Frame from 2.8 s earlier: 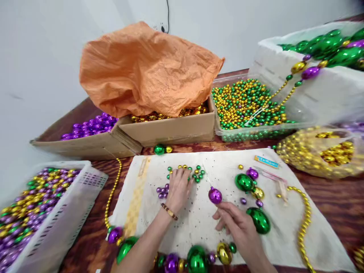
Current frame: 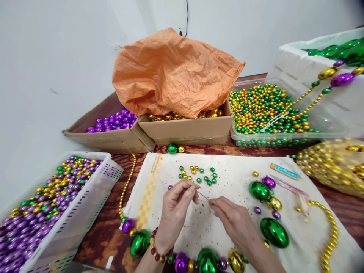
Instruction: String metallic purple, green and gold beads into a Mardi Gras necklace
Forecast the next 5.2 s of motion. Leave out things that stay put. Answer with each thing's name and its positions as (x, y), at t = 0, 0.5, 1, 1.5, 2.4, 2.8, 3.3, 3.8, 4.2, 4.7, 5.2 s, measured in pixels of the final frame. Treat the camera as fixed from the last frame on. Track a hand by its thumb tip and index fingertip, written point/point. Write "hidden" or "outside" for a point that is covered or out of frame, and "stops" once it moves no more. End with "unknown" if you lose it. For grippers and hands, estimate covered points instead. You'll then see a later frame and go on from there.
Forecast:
long beading needle: (202, 196) (219, 184) (212, 188) (199, 198) (203, 195) (201, 196) (200, 198) (200, 205) (202, 205) (202, 205) (213, 203)
large green bead: (172, 149) (171, 148) (169, 151) (177, 166) (192, 174) (186, 176) (186, 177) (181, 176) (190, 182) (196, 189) (208, 195)
left hand: (196, 190)/(201, 191) (175, 150)/(169, 144) (172, 149)/(169, 144) (171, 161)/(178, 160) (188, 171)/(190, 162) (182, 173)/(185, 165) (182, 174)/(185, 166) (176, 171)/(181, 169) (185, 177)/(186, 174) (193, 185)/(194, 179) (172, 187)/(176, 184)
right hand: (216, 206)/(207, 205) (223, 208)/(217, 206) (223, 215)/(214, 209) (214, 223)/(207, 220) (212, 208)/(206, 209) (210, 210)/(205, 212) (209, 213)/(205, 216) (211, 224)/(207, 229) (210, 218)/(206, 222) (208, 211)/(204, 214) (217, 207)/(215, 214)

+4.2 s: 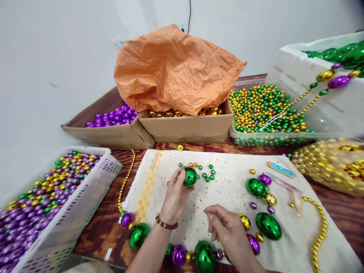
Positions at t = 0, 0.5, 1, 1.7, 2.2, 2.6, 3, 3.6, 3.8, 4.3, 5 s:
long beading needle: (200, 199) (201, 199) (210, 198) (196, 196) (195, 196) (196, 197) (197, 193) (182, 182) (181, 183) (181, 177) (193, 176)
medium purple bead: hidden hidden hidden hidden hidden hidden hidden (220, 212) (219, 204) (218, 220) (218, 220)
small gold bead: hidden hidden hidden hidden hidden hidden hidden (213, 202) (209, 199) (208, 219) (208, 219)
large green bead: (189, 177) (195, 183) (208, 190) (199, 201) (200, 201) (198, 200) (195, 192) (198, 189) (195, 193) (201, 212) (201, 212)
small purple bead: hidden hidden hidden (174, 176) (176, 177) (178, 179) (185, 181) (185, 183) (182, 185) hidden hidden
left hand: (184, 172)/(185, 169) (192, 180)/(193, 174) (171, 183)/(175, 179) (172, 175)/(177, 170) (174, 174)/(179, 171) (176, 176)/(183, 177) (182, 176)/(188, 175) (178, 177)/(182, 177) (174, 177)/(178, 178) (186, 179)/(190, 179) (198, 191)/(202, 194)
right hand: (208, 211)/(204, 215) (206, 205)/(202, 208) (215, 201)/(212, 208) (212, 213)/(209, 219) (212, 213)/(208, 218) (212, 208)/(208, 215) (210, 201)/(205, 199) (225, 193)/(220, 195) (229, 193)/(224, 195) (214, 178)/(211, 179) (195, 156)/(194, 160)

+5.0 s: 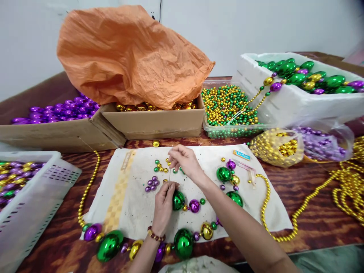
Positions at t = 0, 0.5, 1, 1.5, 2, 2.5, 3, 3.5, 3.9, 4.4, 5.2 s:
purple, green and gold bead necklace: (184, 243) (184, 243) (183, 244) (179, 249) (177, 251) (164, 268) (167, 265) (180, 250) (180, 245) stops
long beading needle: (170, 171) (173, 149) (170, 132) (163, 18) (101, 49) (117, 119) (129, 123) (182, 135) (172, 161) (183, 158) (150, 193)
medium purple bead: (194, 206) (194, 206) (194, 206) (187, 212) (182, 212) (189, 206) stops
small gold bead: (185, 208) (185, 208) (185, 208) (178, 216) (174, 218) (181, 212) (181, 212) (181, 212) (181, 212) (181, 212) hidden
large green bead: (178, 200) (178, 200) (178, 200) (173, 207) (165, 216) (166, 210) stops
medium gold bead: (156, 144) (156, 144) (156, 144) (156, 144) (156, 144) (156, 144) (156, 144) (156, 144) (156, 144) (147, 152) (125, 172)
left hand: (176, 185)/(179, 187) (177, 185)/(181, 183) (178, 187)/(182, 188) (175, 192)/(178, 193) (171, 197)/(174, 196) (129, 172)/(135, 163) (137, 163)/(141, 163) (142, 191)/(145, 193) (149, 159)/(151, 155) (160, 140)/(156, 143) (118, 174)/(126, 166)
right hand: (171, 151)/(170, 155) (171, 165)/(171, 170) (175, 150)/(176, 156) (176, 62)/(175, 77) (132, 91)/(131, 105) (130, 149)/(131, 161) (135, 154)/(133, 160) (171, 158)/(170, 164) (174, 183)/(169, 183) (187, 178)/(183, 176) (164, 205)/(162, 210)

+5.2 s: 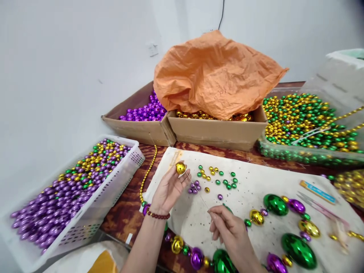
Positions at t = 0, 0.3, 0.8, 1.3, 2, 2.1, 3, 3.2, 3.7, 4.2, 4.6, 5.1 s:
long beading needle: (199, 194) (197, 195) (198, 195) (200, 187) (203, 188) (203, 187) (204, 195) (197, 197) (222, 174) (258, 154) (245, 165) (292, 179)
medium gold bead: (180, 168) (182, 169) (187, 175) (204, 198) (206, 198) (207, 199) (204, 197) (197, 199) (198, 207) (199, 212) (205, 206) (194, 217)
small green bead: (200, 167) (200, 167) (200, 167) (201, 166) (193, 161) (192, 163) (199, 185) (197, 186) (198, 194) (200, 200) (201, 206) (187, 211)
left hand: (177, 168)/(183, 162) (178, 168)/(182, 163) (185, 176)/(188, 165) (199, 169)/(204, 167) (194, 160)/(197, 159) (191, 161)/(195, 159) (197, 179)/(203, 177) (197, 182)/(204, 182) (209, 193)/(211, 203) (205, 201)/(206, 208) (204, 196)/(205, 202) (195, 191)/(196, 196)
right hand: (213, 212)/(208, 216) (212, 215)/(208, 218) (207, 210)/(204, 215) (212, 209)/(207, 214) (213, 210)/(210, 215) (213, 210)/(210, 214) (209, 205)/(212, 187) (208, 202)/(210, 184) (217, 179)/(215, 180) (249, 164)/(246, 166) (238, 177)/(232, 182) (283, 180)/(281, 180)

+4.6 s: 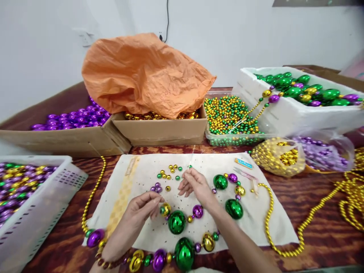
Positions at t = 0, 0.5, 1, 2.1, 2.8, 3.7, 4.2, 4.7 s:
purple, green and gold bead necklace: (184, 253) (183, 260) (178, 260) outside outside outside (168, 272) (168, 272)
long beading needle: (192, 159) (226, 162) (210, 171) stops
medium gold bead: (165, 209) (149, 223) stops
small green bead: (162, 210) (147, 222) (147, 222) (139, 222) (134, 219) stops
left hand: (157, 200)/(160, 205) (148, 198)/(151, 203) (132, 209)/(136, 213) (65, 171)/(77, 171) (67, 189)/(76, 188) (71, 144)/(73, 146) (118, 202)/(126, 201) (111, 199)/(118, 198)
right hand: (188, 171)/(185, 177) (222, 164)/(222, 164) (157, 198)/(158, 206) (117, 231)/(117, 235) (94, 207)/(91, 216) (108, 209)/(106, 218) (119, 207)/(115, 219) (124, 216)/(123, 218)

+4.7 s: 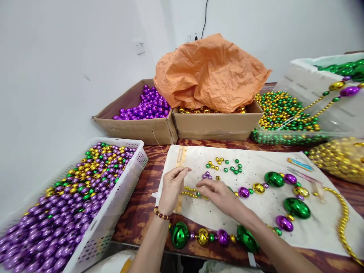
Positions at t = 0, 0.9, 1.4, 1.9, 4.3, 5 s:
purple, green and gold bead necklace: (247, 238) (249, 236) (250, 229) (247, 228) (250, 228) (256, 240)
left hand: (189, 171)/(192, 172) (192, 181)/(193, 181) (196, 185)/(195, 186) (192, 187)/(189, 185) (193, 185)/(192, 185) (199, 187)/(197, 186)
right hand: (199, 187)/(196, 189) (197, 181)/(193, 182) (218, 156)/(216, 157) (304, 170)/(307, 170) (278, 185)/(271, 181) unknown

